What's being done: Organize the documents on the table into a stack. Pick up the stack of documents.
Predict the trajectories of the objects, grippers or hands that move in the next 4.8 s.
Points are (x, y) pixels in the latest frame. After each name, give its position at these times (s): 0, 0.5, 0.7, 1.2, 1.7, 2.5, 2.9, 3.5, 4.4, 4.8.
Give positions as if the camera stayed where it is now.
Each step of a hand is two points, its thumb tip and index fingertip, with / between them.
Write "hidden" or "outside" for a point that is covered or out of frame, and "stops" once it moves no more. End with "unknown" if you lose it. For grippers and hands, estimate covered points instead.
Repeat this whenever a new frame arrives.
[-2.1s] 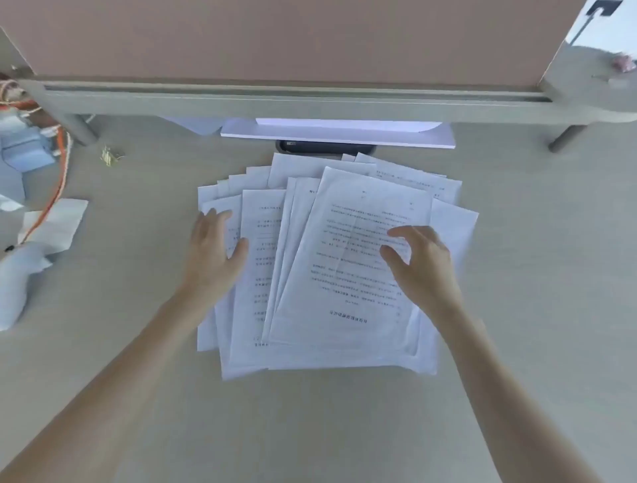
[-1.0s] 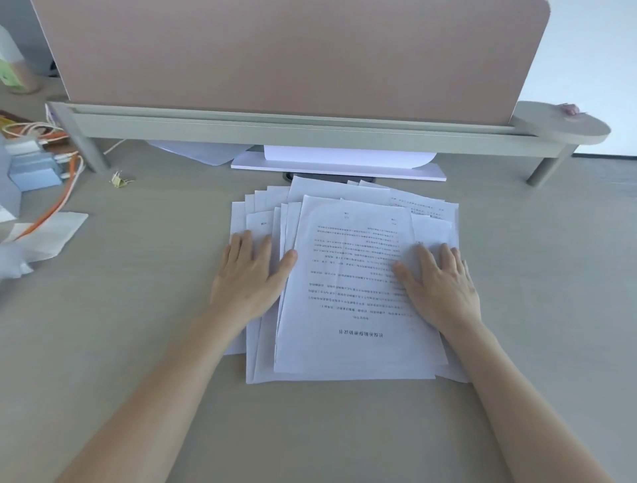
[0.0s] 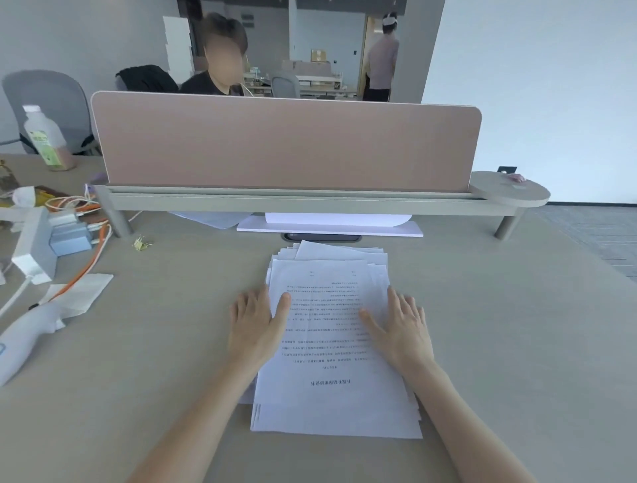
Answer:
stack of white printed documents: (330, 341) (335, 338) (336, 339) (329, 322) (332, 231) (346, 242) (342, 246) (343, 255) (354, 244) (355, 243)
left hand: (284, 295)/(272, 297) (299, 301)/(280, 283) (301, 305)/(281, 283) (298, 304)/(270, 281) (280, 224)/(287, 215) (312, 234)/(308, 225) (305, 236)/(308, 226) (308, 255)/(309, 244) (327, 256)/(320, 251) (324, 260)/(323, 261)
right hand: (364, 306)/(390, 287) (363, 292)/(384, 276) (368, 295)/(374, 292) (356, 304)/(357, 282) (375, 236)/(379, 210) (395, 185)/(421, 162) (388, 183)/(399, 135) (398, 188)/(434, 140) (396, 240)/(400, 229) (396, 256)/(397, 257)

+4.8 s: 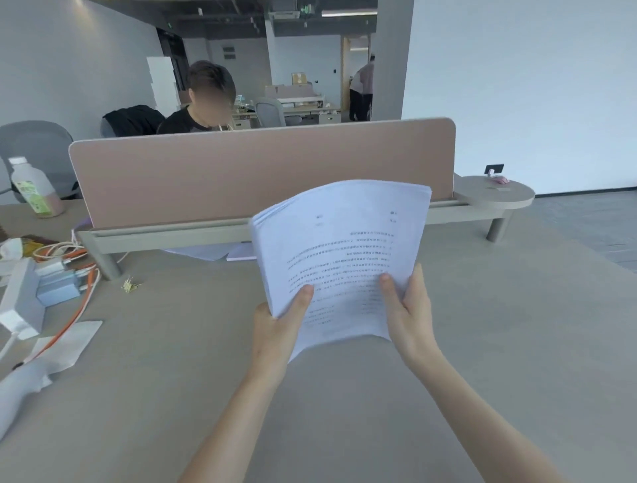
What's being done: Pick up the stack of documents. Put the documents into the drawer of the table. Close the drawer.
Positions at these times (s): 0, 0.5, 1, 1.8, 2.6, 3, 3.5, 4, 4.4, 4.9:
stack of white printed documents: (339, 269) (365, 284) (485, 355) outside outside outside outside stops
left hand: (310, 288)/(309, 289) (345, 299)/(342, 302) (430, 350)/(434, 353) outside outside outside outside outside outside outside
right hand: (384, 277)/(385, 277) (419, 295)/(420, 295) (550, 369)/(555, 368) outside outside outside outside unknown

